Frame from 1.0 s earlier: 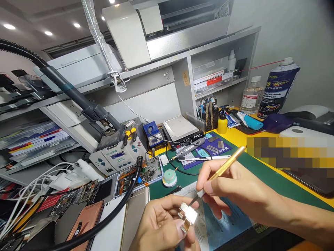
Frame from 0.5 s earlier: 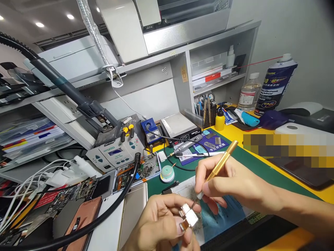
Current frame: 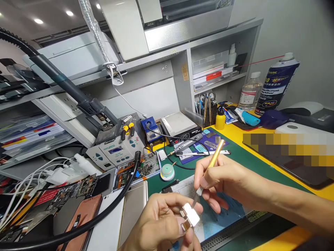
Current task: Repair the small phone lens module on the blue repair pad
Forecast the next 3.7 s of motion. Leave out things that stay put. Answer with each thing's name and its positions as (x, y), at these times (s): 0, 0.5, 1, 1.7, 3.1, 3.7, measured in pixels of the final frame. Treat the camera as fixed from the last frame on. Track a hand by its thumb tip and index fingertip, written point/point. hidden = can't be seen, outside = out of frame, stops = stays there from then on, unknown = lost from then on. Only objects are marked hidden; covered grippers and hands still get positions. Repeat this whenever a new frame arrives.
gold-handled craft knife: (208, 172) (214, 146) (221, 138) (220, 138) (217, 141) (217, 144)
phone lens module with orange flex cable: (189, 217) (181, 195) (181, 192) (200, 205) stops
left hand: (192, 224)/(202, 212) (190, 201)/(187, 187) (182, 197)/(181, 183) (186, 208)/(180, 192) (168, 205)/(173, 178) (185, 226)/(184, 203)
right hand: (203, 184)/(199, 189) (204, 152)/(201, 153) (207, 142)/(204, 145) (208, 143)/(205, 145) (204, 147)/(202, 150) (203, 150)/(201, 152)

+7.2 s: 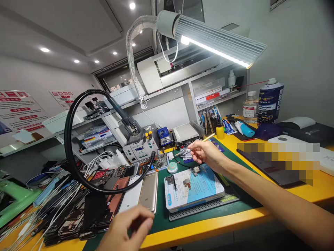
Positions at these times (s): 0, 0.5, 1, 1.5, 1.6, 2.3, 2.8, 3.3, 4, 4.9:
small mint-green spool: (172, 166) (172, 164) (171, 165) (158, 163) (158, 164) (161, 167) (161, 167) hidden hidden (161, 168)

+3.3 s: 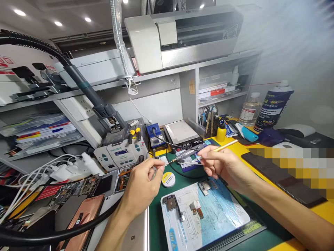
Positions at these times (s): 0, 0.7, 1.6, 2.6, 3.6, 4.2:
gold-handled craft knife: (212, 153) (214, 150) (216, 150) (190, 166) (153, 158) (147, 166)
left hand: (163, 167)/(165, 168) (167, 173)/(167, 178) (197, 218)/(193, 211) (179, 184)/(185, 188) (129, 156)/(131, 159) (121, 157)/(124, 159)
right hand: (201, 154)/(201, 156) (205, 154)/(205, 154) (205, 154)/(205, 155) (181, 172)/(184, 177) (169, 170)/(170, 167) (168, 176)/(181, 192)

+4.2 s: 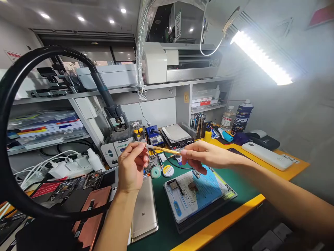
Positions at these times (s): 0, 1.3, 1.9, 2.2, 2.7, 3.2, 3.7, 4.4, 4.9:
gold-handled craft knife: (164, 150) (208, 148) (207, 161) (208, 164) (212, 168) stops
left hand: (144, 144)/(144, 147) (190, 184)/(189, 183) (189, 183)/(191, 183) (193, 183)/(190, 185) (191, 182)/(191, 183) stops
right hand: (181, 153)/(186, 167) (201, 153)/(202, 160) (198, 170)/(202, 172) (201, 173)/(202, 173) (203, 179)/(203, 178) (203, 182)/(203, 178) stops

